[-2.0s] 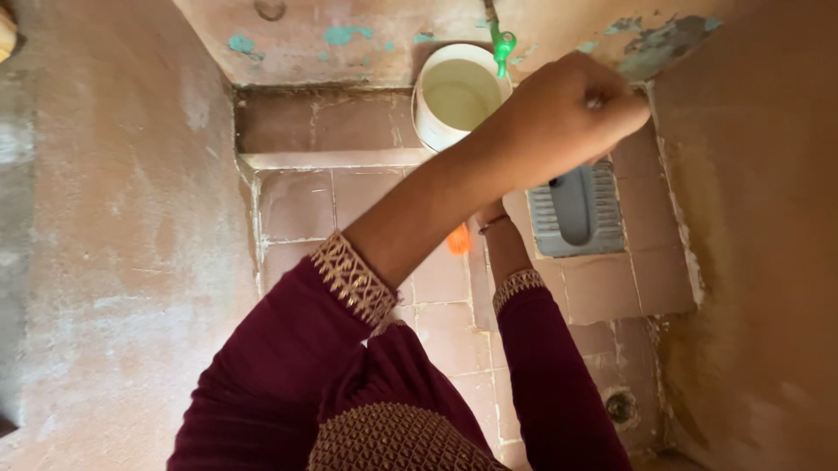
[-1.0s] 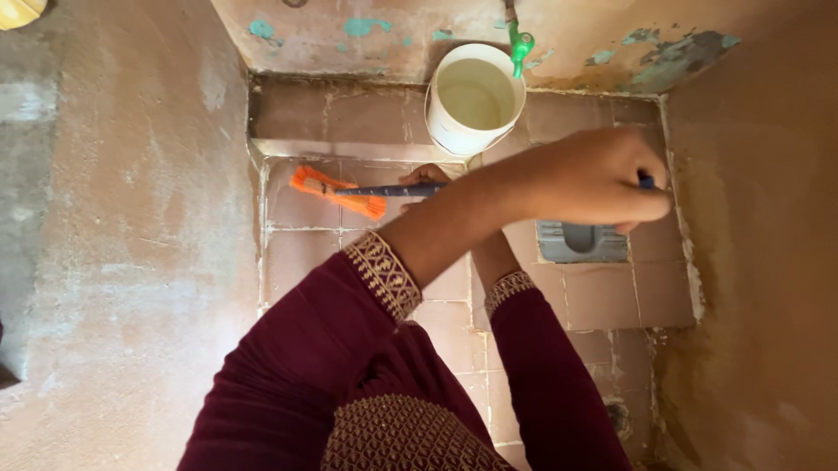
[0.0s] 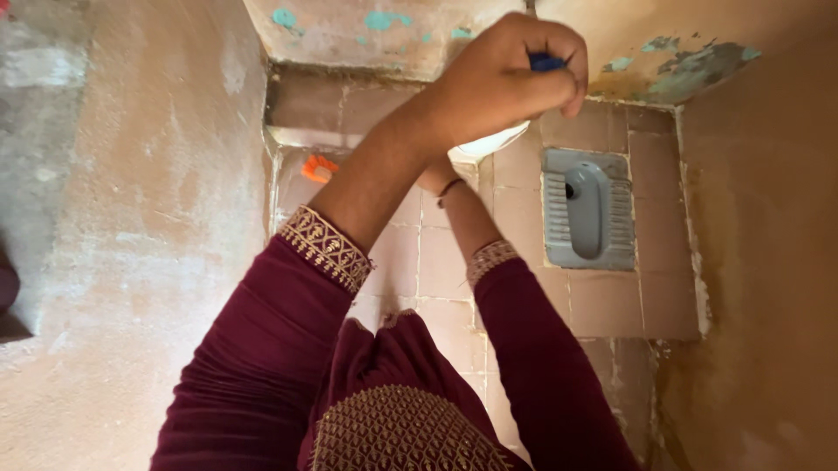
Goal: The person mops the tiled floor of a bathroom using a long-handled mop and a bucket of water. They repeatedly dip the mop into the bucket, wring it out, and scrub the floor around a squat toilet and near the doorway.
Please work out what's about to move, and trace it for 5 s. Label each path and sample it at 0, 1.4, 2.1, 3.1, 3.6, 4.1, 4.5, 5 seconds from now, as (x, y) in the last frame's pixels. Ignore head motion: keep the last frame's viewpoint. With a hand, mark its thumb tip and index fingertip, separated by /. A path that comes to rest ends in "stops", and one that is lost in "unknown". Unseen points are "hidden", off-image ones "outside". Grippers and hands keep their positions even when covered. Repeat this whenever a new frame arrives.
orange scrub mop with long blue handle: (325, 167) (285, 69) (279, 51) (264, 76) (231, 93) (278, 152) (262, 169) (258, 277)
left hand: (564, 89)/(560, 107) outside outside outside outside (259, 31)/(296, 33) (217, 95)/(243, 98) (154, 245)/(182, 258)
right hand: (391, 152)/(394, 128) (271, 22)/(277, 8) outside (275, 31)/(292, 53) (236, 85)/(263, 105) (276, 142)/(293, 144) (264, 159)/(279, 164) (242, 229)/(250, 219)

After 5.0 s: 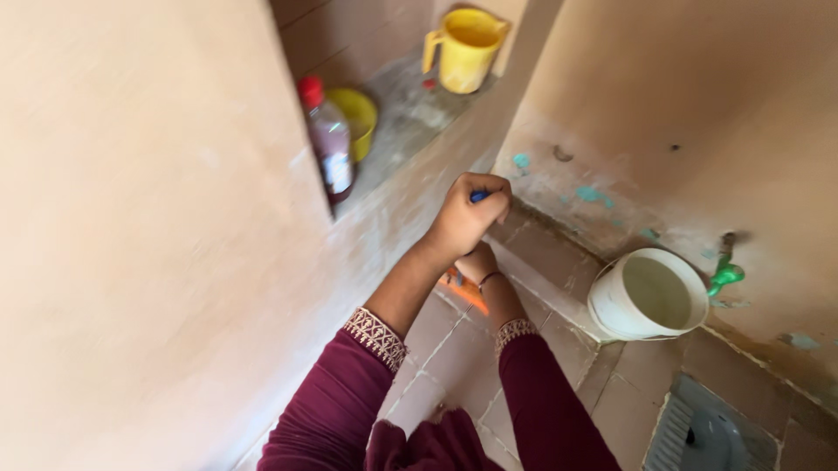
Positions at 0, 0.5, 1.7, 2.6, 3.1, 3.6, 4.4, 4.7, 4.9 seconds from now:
orange scrub mop with long blue handle: (462, 275) (338, 344) outside (316, 360) outside outside outside outside outside
left hand: (503, 200)/(499, 217) (330, 277)/(338, 308) (61, 341)/(69, 383) (274, 351)/(281, 380) outside outside outside outside outside
right hand: (446, 249)/(451, 248) (334, 348)/(347, 348) (108, 410)/(118, 404) (300, 374)/(307, 361) outside outside outside outside outside

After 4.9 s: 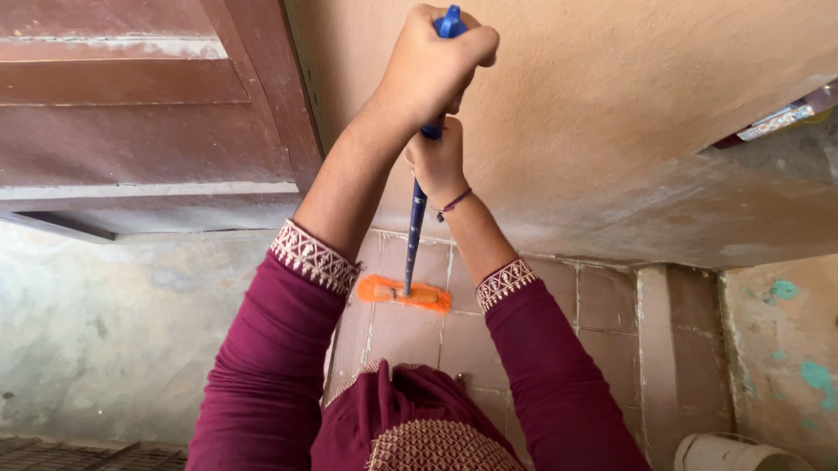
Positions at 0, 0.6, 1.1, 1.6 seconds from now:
orange scrub mop with long blue handle: (418, 204) (416, 187) (430, 194) (509, 220)
left hand: (487, 43)/(483, 70) (491, 71)/(484, 91) (509, 83)/(486, 106) (531, 100)/(501, 125)
right hand: (405, 121)/(417, 149) (406, 119)/(411, 111) (414, 129)/(420, 129) (466, 152)/(475, 157)

